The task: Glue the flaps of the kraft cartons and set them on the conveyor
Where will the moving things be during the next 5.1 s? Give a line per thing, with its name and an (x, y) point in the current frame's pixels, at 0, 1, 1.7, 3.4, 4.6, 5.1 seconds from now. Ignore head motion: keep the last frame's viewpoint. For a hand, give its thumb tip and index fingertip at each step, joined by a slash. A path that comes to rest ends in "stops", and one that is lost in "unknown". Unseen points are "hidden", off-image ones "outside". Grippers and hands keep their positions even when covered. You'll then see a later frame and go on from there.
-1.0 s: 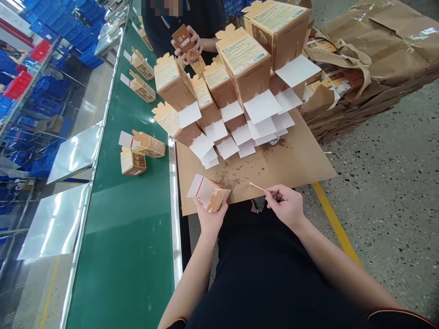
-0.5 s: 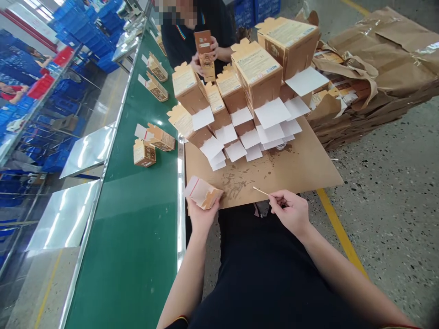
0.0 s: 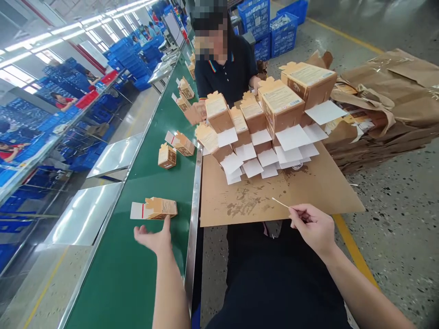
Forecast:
thin wooden glue stick: (281, 204) (314, 178) (308, 167) (278, 209) (313, 212) (251, 215)
printed kraft carton: (219, 113) hidden (215, 203) hidden (173, 173) (173, 173)
printed kraft carton: hidden hidden hidden (206, 155) (198, 167) (213, 200)
right hand: (290, 208)/(289, 214) (315, 182)/(317, 188) (308, 166)/(315, 173) (285, 212)/(285, 219) (324, 214)/(323, 221) (260, 219)/(262, 226)

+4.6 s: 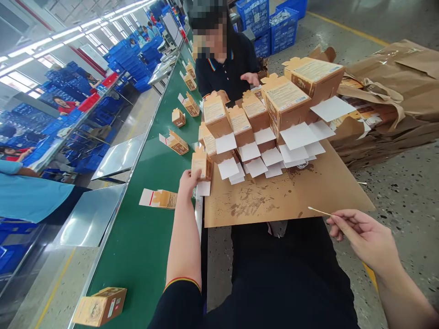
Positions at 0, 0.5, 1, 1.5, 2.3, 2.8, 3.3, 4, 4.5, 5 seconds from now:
thin wooden glue stick: (320, 212) (256, 215) (252, 211) (272, 212) (288, 207) (299, 207) (314, 167) (308, 180) (257, 217) (274, 203)
printed kraft carton: (200, 167) (217, 201) (218, 201) (234, 202) (153, 213) stops
printed kraft carton: (218, 115) (218, 115) (218, 115) (218, 115) (218, 115) (217, 118) (164, 163) (212, 202) (220, 200) hidden
left hand: (201, 169)/(196, 172) (226, 204)/(215, 194) (230, 204)/(218, 196) (242, 209)/(219, 200) (173, 219)/(149, 228) (224, 131)/(211, 106) (184, 184)/(148, 164) (225, 212)/(212, 195) (236, 208)/(217, 194) unknown
right hand: (332, 214)/(330, 221) (265, 219)/(267, 226) (259, 215)/(261, 222) (277, 215)/(280, 224) (296, 212)/(297, 217) (309, 215)/(307, 218) (323, 171)/(320, 175) (313, 186)/(312, 190) (265, 218)/(266, 225) (280, 208)/(282, 214)

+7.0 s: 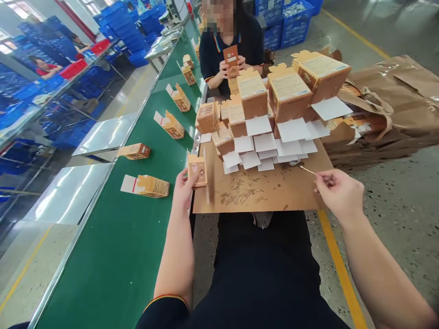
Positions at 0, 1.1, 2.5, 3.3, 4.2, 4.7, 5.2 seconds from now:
thin wooden glue stick: (309, 171) (257, 195) (262, 197) (281, 191) (313, 174) (297, 163) (244, 207)
printed kraft carton: (198, 171) (203, 183) (221, 191) (164, 162) stops
printed kraft carton: hidden hidden hidden (220, 121) (206, 125) (205, 185) (212, 182)
left hand: (197, 173)/(189, 168) (213, 189)/(204, 181) (232, 201)/(216, 187) (158, 210)/(129, 215) (204, 128)/(202, 128) (211, 191)/(206, 180) (221, 192)/(209, 179)
right hand: (313, 173)/(313, 176) (272, 200)/(271, 203) (265, 200)/(267, 206) (285, 197)/(288, 199) (318, 180)/(318, 185) (297, 161)/(303, 166) (252, 212)/(251, 217)

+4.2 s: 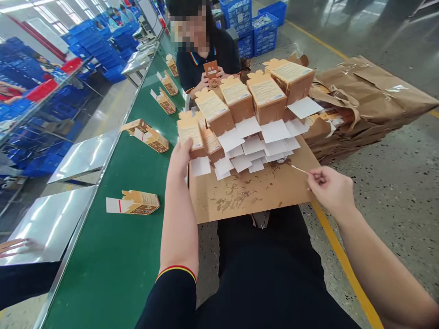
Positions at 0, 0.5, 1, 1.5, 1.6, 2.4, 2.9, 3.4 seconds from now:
thin wooden glue stick: (300, 169) (284, 160) (240, 211) (239, 202) (249, 200) (262, 198) (298, 178) (304, 165)
printed kraft carton: (192, 135) (199, 195) (205, 191) (205, 191) (209, 196) (136, 222) (125, 214) (125, 214)
left hand: (190, 138)/(189, 138) (205, 200)/(200, 189) (216, 199)/(202, 188) (220, 202)/(203, 190) (225, 206)/(205, 195) (162, 214)/(131, 222) (157, 195)/(134, 192) (180, 124)/(176, 118)
right hand: (305, 174)/(306, 178) (284, 159)/(290, 162) (249, 214)/(248, 220) (248, 207)/(248, 212) (255, 204)/(255, 209) (266, 203)/(268, 208) (304, 182)/(303, 187) (308, 170)/(310, 174)

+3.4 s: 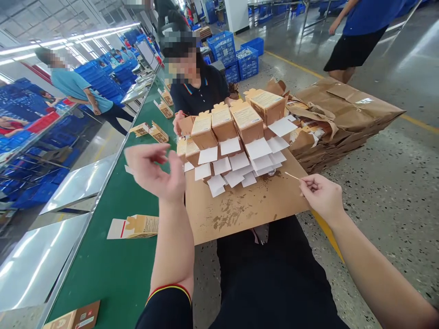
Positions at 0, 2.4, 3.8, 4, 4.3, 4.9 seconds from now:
thin wooden glue stick: (293, 176) hidden (236, 221) (247, 226) (250, 230) (245, 234)
printed kraft carton: hidden (204, 248) (200, 219) (209, 220) (210, 219) (133, 253)
left hand: (173, 151)/(168, 146) (212, 264)/(208, 236) (217, 224)/(196, 215) (222, 226)/(195, 218) (222, 223)/(199, 217) (159, 243)/(128, 256)
right hand: (297, 180)/(300, 184) (279, 170)/(277, 172) (244, 227)/(244, 232) (256, 231)/(256, 238) (258, 236)/(260, 244) (250, 238)/(256, 245)

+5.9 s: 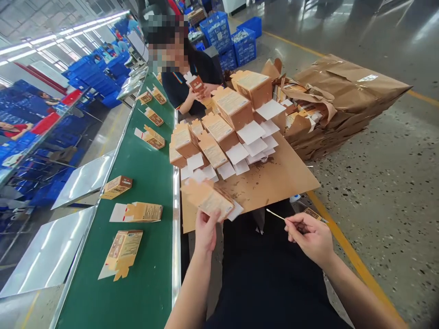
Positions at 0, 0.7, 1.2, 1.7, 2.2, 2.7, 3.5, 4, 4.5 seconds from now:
thin wooden glue stick: (276, 215) (231, 219) (242, 207) (247, 212) (252, 202) (275, 192) (287, 198) (291, 195) (273, 158)
printed kraft carton: (213, 201) (199, 200) (206, 205) (171, 225) (136, 244) (138, 208) stops
printed kraft carton: (213, 151) (213, 151) (213, 151) (213, 151) (213, 151) (213, 151) (213, 151) (229, 186) (234, 192)
left hand: (217, 205)/(210, 199) (209, 205)/(202, 198) (221, 213)/(202, 204) unknown
right hand: (282, 220)/(282, 226) (238, 221)/(240, 229) (248, 212)/(249, 218) (254, 216)/(256, 223) (256, 207)/(260, 213) (282, 197)/(284, 202) (293, 205)/(294, 209) (297, 202)/(299, 206) (279, 162)/(279, 166)

